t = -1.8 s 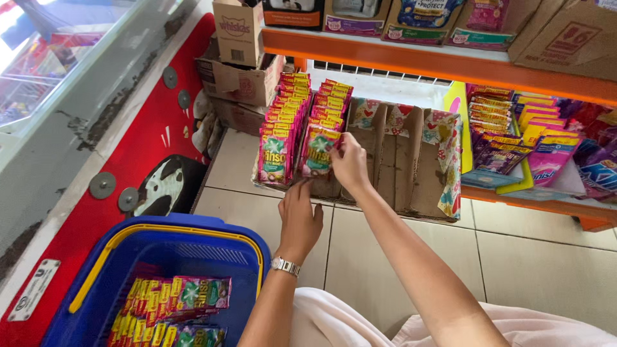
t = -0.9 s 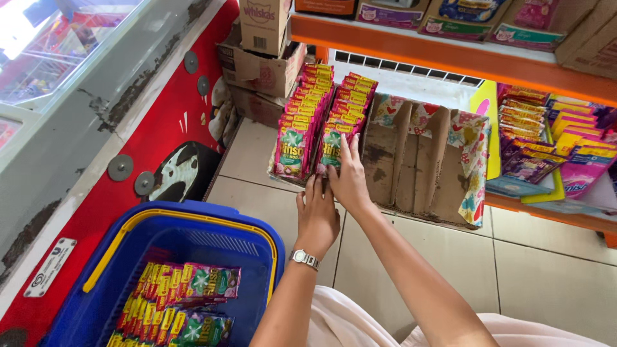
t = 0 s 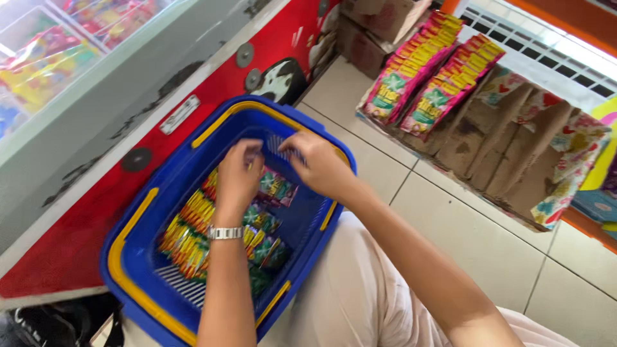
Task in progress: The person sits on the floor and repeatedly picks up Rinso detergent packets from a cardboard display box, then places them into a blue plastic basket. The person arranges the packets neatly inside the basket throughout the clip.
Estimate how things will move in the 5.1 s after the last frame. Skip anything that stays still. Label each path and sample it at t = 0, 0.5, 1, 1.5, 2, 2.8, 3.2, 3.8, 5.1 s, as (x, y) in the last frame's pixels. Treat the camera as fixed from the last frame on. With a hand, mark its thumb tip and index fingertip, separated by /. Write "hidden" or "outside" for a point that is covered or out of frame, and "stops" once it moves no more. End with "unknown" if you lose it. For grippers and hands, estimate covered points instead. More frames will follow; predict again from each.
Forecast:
pink Rinso detergent packet: (277, 187) (277, 187) (275, 184) (282, 191) (281, 149) (436, 113) (444, 108) (443, 106) (437, 116)
left hand: (257, 153)/(261, 139) (263, 195)/(261, 181) (268, 198)/(255, 176) (284, 193)/(279, 188) (272, 138)/(274, 135) (414, 155)/(426, 138) (414, 162)/(427, 135) (421, 164)/(431, 130) (227, 187)/(228, 178)
right hand: (293, 155)/(281, 148) (285, 195)/(283, 186) (293, 191)/(289, 182) (288, 194)/(290, 180) (301, 150)/(298, 137) (449, 124)/(451, 117) (434, 137)/(473, 96) (447, 138)/(465, 97) (267, 173)/(261, 159)

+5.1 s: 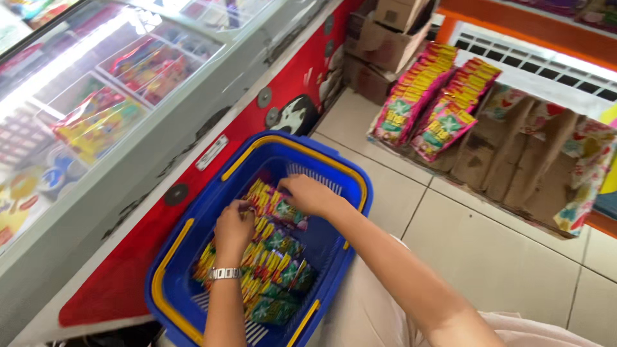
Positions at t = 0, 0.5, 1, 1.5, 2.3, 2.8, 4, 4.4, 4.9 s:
pink Rinso detergent packet: (288, 211) (283, 209) (279, 208) (273, 200) (439, 132) (433, 134) stops
left hand: (248, 210)/(249, 202) (274, 221)/(268, 208) (280, 216)/(278, 212) (263, 196)/(265, 191) (422, 161)/(421, 164) (428, 175)/(430, 156) (248, 201)/(248, 195) (256, 214)/(248, 205) (260, 213)/(251, 206)
right hand: (284, 195)/(278, 183) (294, 212)/(288, 200) (287, 215)/(285, 194) (284, 203)/(282, 191) (450, 141)/(451, 142) (443, 147)/(461, 133) (294, 191)/(286, 179) (290, 209)/(289, 205) (287, 207)/(285, 200)

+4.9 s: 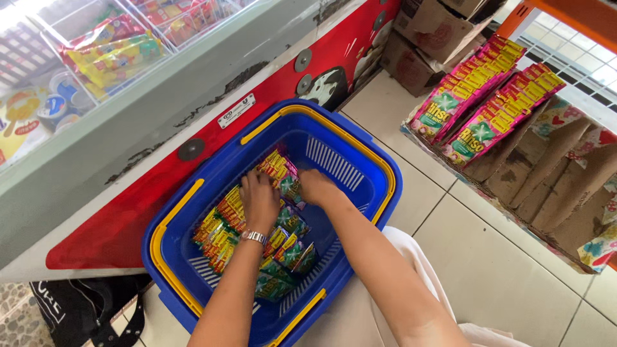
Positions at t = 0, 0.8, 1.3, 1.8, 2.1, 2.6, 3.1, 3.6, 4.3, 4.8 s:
pink Rinso detergent packet: (291, 188) (289, 177) (421, 100) (473, 134) (476, 138) (469, 137) stops
pink Rinso detergent packet: hidden hidden (291, 180) (291, 180) (291, 180) (291, 180) (291, 180) (291, 180) (291, 180) (307, 190)
left hand: (274, 190)/(266, 181) (274, 174)/(278, 169) (302, 156)/(300, 146) (466, 172)/(479, 150) (457, 184)/(466, 162) (443, 158)/(458, 138) (345, 162)/(356, 149) (276, 160)/(282, 150) (273, 173)/(267, 164) (281, 180)/(282, 174)
right hand: (302, 189)/(300, 181) (296, 177)/(292, 168) (427, 112)/(429, 120) (490, 138)/(494, 142) (483, 152)/(502, 140) (455, 163)/(466, 150) (457, 153)/(453, 145) (445, 164)/(446, 152) (338, 147)/(330, 136) (304, 179)/(303, 167)

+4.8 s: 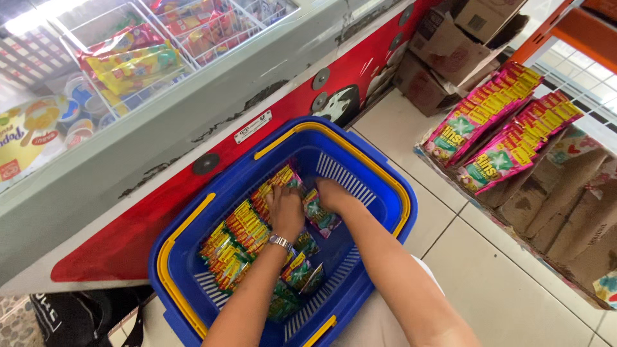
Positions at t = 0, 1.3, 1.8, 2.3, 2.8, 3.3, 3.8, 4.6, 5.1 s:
pink Rinso detergent packet: (319, 212) (499, 175) (502, 169) (500, 174) stops
left hand: (297, 202)/(297, 196) (334, 200)/(342, 194) (330, 199)/(338, 193) (332, 200)/(341, 193) (332, 199)/(341, 194) (323, 191)/(331, 186) (292, 196)/(288, 189) (288, 199)/(288, 198) (300, 213)/(297, 202)
right hand: (317, 201)/(316, 188) (508, 184)/(509, 181) (482, 180)/(527, 177) (486, 171)/(550, 171) (509, 175)/(564, 168) (506, 182)/(553, 173) (329, 180)/(325, 169) (319, 202)/(321, 191) (315, 225)/(318, 196)

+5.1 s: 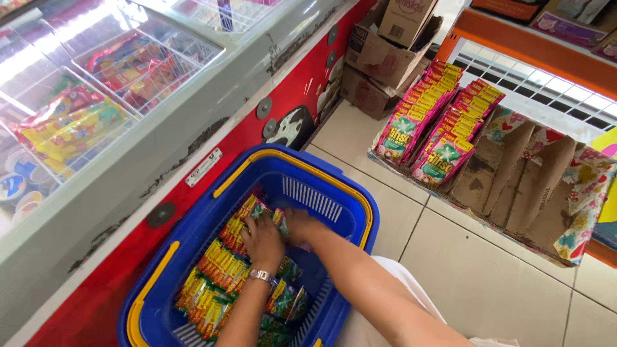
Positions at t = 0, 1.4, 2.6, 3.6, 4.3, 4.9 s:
pink Rinso detergent packet: (281, 224) (402, 137) (401, 134) (393, 140) stops
pink Rinso detergent packet: hidden (275, 211) (275, 211) (256, 209) (263, 211) (413, 111)
left hand: (272, 232)/(267, 223) (275, 209)/(274, 190) (267, 206)/(266, 190) (216, 230)/(225, 209) (232, 230)/(230, 215) (253, 224)/(253, 209)
right hand: (290, 241)/(288, 213) (399, 146)/(437, 116) (384, 153)/(389, 142) (266, 217)/(263, 196) (278, 206)/(274, 201) (422, 117)/(429, 118)

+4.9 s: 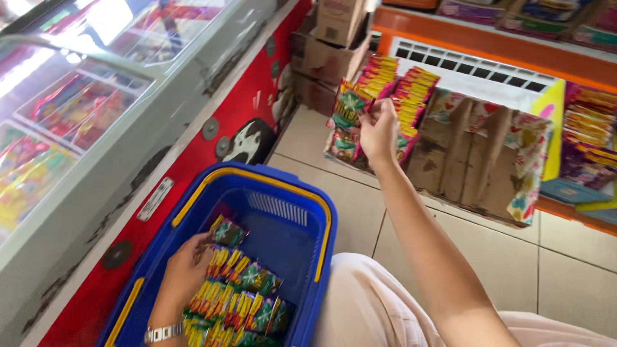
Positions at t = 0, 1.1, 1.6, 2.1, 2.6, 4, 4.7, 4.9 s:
pink Rinso detergent packet: (403, 145) (403, 145) (403, 145) (389, 142) (381, 152) hidden hidden hidden
pink Rinso detergent packet: (350, 109) (350, 127) (351, 135) stops
pink Rinso detergent packet: (228, 232) (228, 232) (228, 232) (228, 232) (228, 232) (382, 149) stops
left hand: (213, 248)/(214, 232) (216, 250)/(215, 235) (214, 251)/(213, 236) (214, 250)/(214, 234) (209, 253)/(203, 245) (378, 167)/(380, 149) (379, 185)/(378, 159) (374, 182)/(381, 167)
right hand: (361, 113)/(367, 113) (330, 161)/(335, 140) (335, 160)/(335, 140) (378, 155)/(408, 141) (331, 162)/(348, 136) (402, 151)/(403, 147) (397, 161)/(430, 128) (387, 170)/(394, 150)

